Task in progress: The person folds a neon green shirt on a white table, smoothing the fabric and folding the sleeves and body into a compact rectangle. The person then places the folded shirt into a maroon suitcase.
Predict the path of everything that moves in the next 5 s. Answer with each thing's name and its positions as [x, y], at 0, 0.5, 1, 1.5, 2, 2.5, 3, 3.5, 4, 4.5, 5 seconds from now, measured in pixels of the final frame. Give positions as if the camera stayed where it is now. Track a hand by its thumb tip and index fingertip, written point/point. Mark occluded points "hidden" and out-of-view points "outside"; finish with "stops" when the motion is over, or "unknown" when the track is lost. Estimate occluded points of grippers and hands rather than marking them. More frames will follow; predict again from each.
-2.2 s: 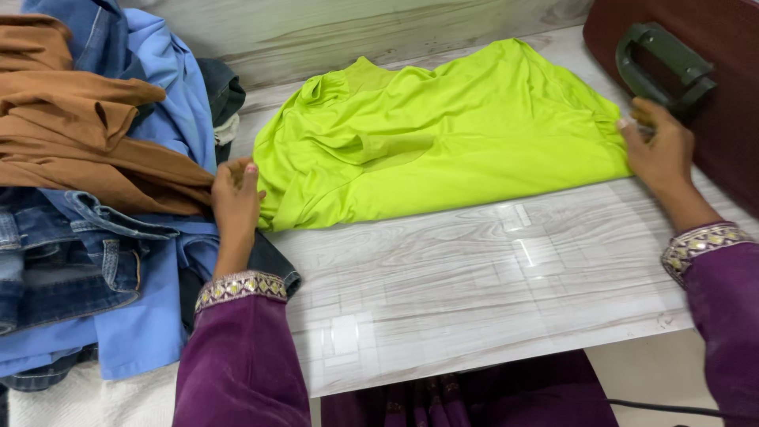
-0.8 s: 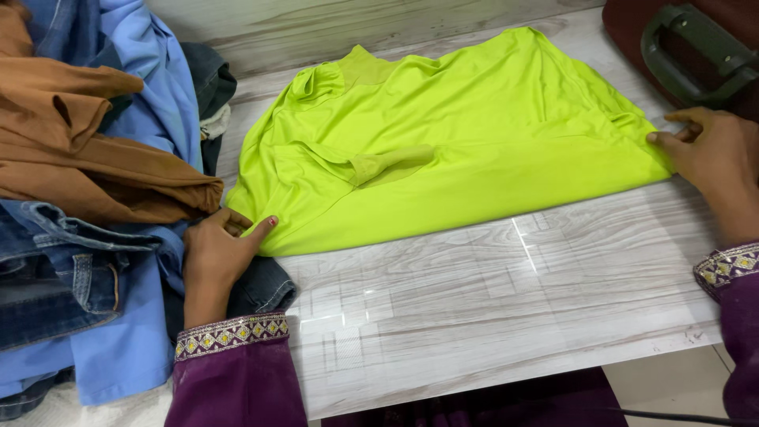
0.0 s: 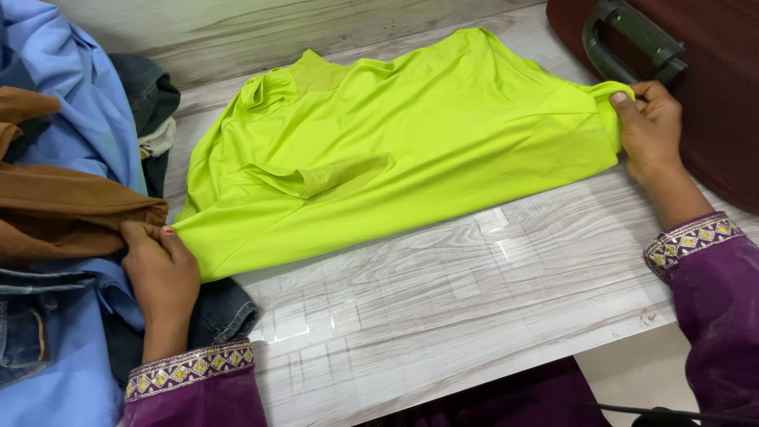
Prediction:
neon green shirt: [401, 152] [396, 157] [393, 161] [399, 160] [397, 155] [395, 168] [392, 161] [401, 157] [393, 154] [402, 173] [429, 207]
left hand: [168, 229]/[158, 234] [190, 243]/[173, 238] [207, 244]/[187, 243] [198, 244]/[177, 242] [192, 236]/[171, 229] [284, 210]/[271, 182] [260, 205]/[230, 179] [208, 201]/[199, 204] [200, 199]/[182, 190] [321, 251]/[294, 203] [304, 190]/[296, 169]
right hand: [606, 98]/[609, 97] [581, 124]/[594, 125] [586, 127]/[573, 122] [604, 125]/[618, 95] [585, 130]/[596, 118] [584, 127]/[596, 118] [582, 112]/[591, 101] [585, 112]/[588, 112] [574, 119]/[587, 96] [530, 183]/[527, 135] [534, 125]/[537, 103]

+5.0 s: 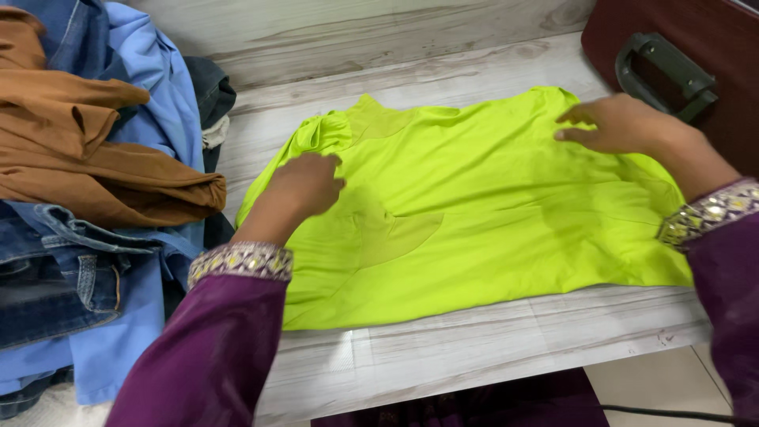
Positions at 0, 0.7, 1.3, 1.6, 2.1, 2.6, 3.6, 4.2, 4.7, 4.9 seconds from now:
neon green shirt: [457, 211] [449, 208] [447, 206] [447, 207] [446, 202] [446, 211] [433, 201] [437, 216] [438, 217] [440, 210]
left hand: [343, 186]/[336, 167] [288, 129]/[288, 119] [279, 121]/[279, 115] [269, 120]/[268, 117] [249, 125]/[245, 119] [258, 121]/[254, 117] [223, 152]/[221, 152] stops
right hand: [562, 141]/[566, 121] [562, 106]/[565, 91] [568, 98]/[586, 53] [548, 97]/[558, 56] [610, 60]/[609, 58] [575, 78]/[580, 39] [604, 59]/[590, 67] [537, 93]/[542, 92] [551, 101]/[549, 108] [590, 71]/[577, 76]

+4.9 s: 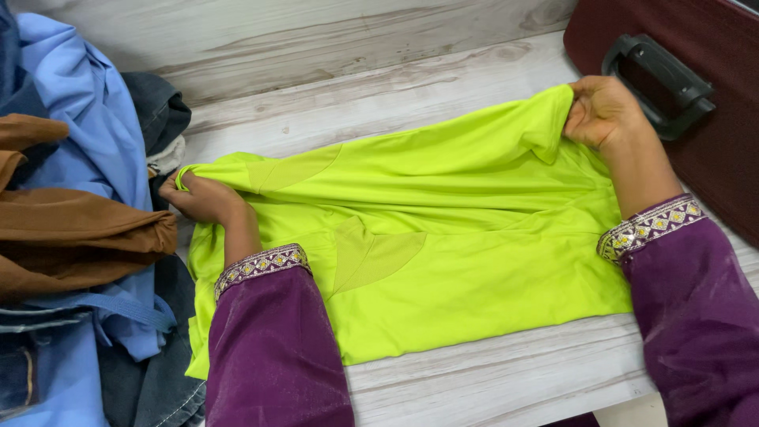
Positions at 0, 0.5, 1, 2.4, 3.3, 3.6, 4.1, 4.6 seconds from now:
neon green shirt: [425, 231] [425, 237] [430, 230] [432, 206] [446, 229] [434, 211] [439, 208] [420, 212]
left hand: [183, 176]/[183, 173] [208, 152]/[202, 146] [200, 152]/[196, 148] [214, 104]/[212, 102] [357, 229]/[339, 190] [341, 209]/[322, 175] [269, 218]/[257, 193] [360, 204]/[349, 181]
right hand: [573, 80]/[560, 86] [591, 43]/[592, 32] [546, 104]/[560, 79] [570, 27]/[571, 28] [505, 184]/[505, 151] [506, 171]/[504, 144] [543, 162]/[538, 143] [593, 139]/[611, 131]

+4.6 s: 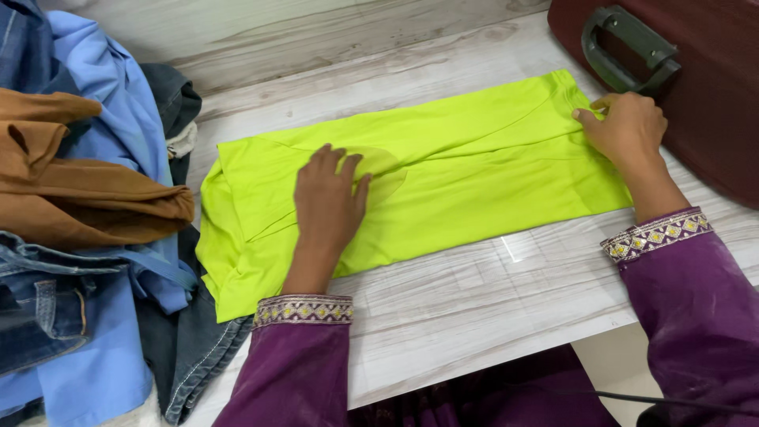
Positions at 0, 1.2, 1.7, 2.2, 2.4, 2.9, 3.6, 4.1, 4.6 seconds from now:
neon green shirt: [415, 187] [414, 190] [417, 189] [415, 191] [416, 188] [405, 188] [366, 198] stops
left hand: [358, 177]/[346, 156] [347, 199]/[338, 194] [350, 191]/[334, 175] [380, 207]/[358, 167] [390, 210]/[365, 165] [418, 189]/[399, 161] [428, 217]/[420, 176] [427, 219]/[416, 182] [442, 224]/[441, 190]
right hand: [578, 113]/[596, 105] [590, 130]/[580, 117] [615, 130]/[605, 113] [542, 135]/[566, 105] [567, 141]/[614, 135] [572, 94]/[565, 77] [471, 162]/[479, 130] [452, 150]/[460, 125] [415, 137]/[433, 125]

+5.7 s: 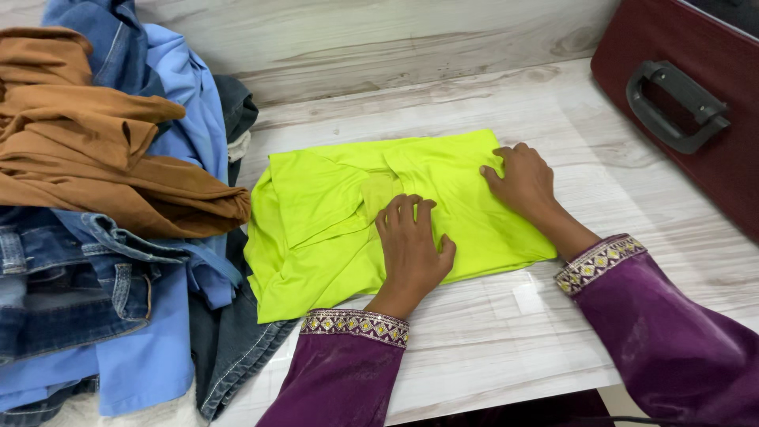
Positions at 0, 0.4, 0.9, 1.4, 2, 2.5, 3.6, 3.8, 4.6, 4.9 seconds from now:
neon green shirt: [397, 219] [401, 218] [494, 193] [486, 194] [486, 193] [480, 202] [484, 203] [495, 197] [426, 206] [418, 209]
left hand: [444, 235]/[429, 212] [466, 239]/[448, 202] [495, 264]/[489, 224] [495, 266]/[489, 227] [496, 267]/[489, 227] [488, 260]/[477, 227] [526, 252]/[518, 213] [409, 183]/[410, 174] [379, 205]/[373, 169] [363, 206]/[360, 173]
right hand: [480, 169]/[495, 149] [504, 184]/[505, 162] [508, 164]/[524, 150] [502, 160]/[510, 158] [488, 167]/[484, 147] [526, 211]/[514, 206] [595, 148]/[588, 153] [603, 106]/[587, 111] [433, 206]/[428, 173] [453, 180]/[460, 152]

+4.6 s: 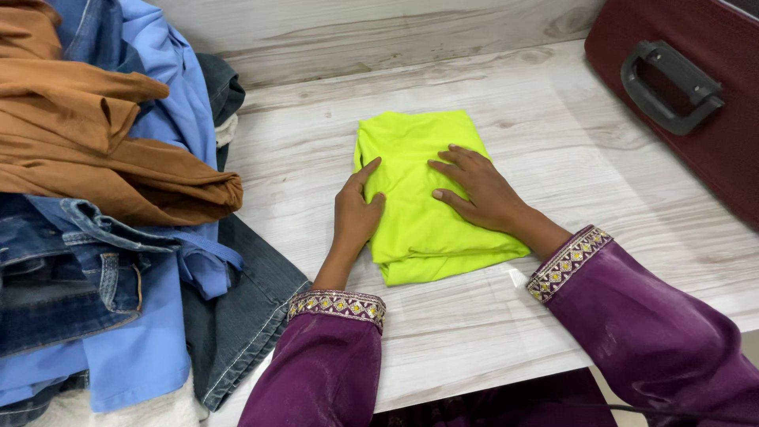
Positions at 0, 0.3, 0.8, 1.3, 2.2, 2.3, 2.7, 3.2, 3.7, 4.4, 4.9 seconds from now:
neon green shirt: [429, 196] [421, 199] [420, 197] [407, 184] [418, 182] [420, 183] [477, 173] [472, 193] [480, 200] [442, 246] [689, 177]
left hand: [381, 194]/[376, 157] [365, 195]/[362, 161] [448, 231]/[440, 192] [392, 217]/[408, 187] [447, 253]/[452, 198] [448, 253]/[455, 201] [480, 264]/[483, 205] [370, 177]/[379, 162] [401, 204]/[377, 166] [410, 272]/[397, 218] [628, 252]/[624, 135]
right hand: [438, 195]/[432, 162] [458, 169]/[465, 140] [479, 169]/[462, 155] [484, 192]/[477, 184] [476, 152]/[472, 158] [466, 160]/[463, 161] [528, 95]/[506, 95] [473, 244]/[425, 190] [496, 186]/[495, 168] [497, 254]/[477, 212] outside/[757, 116]

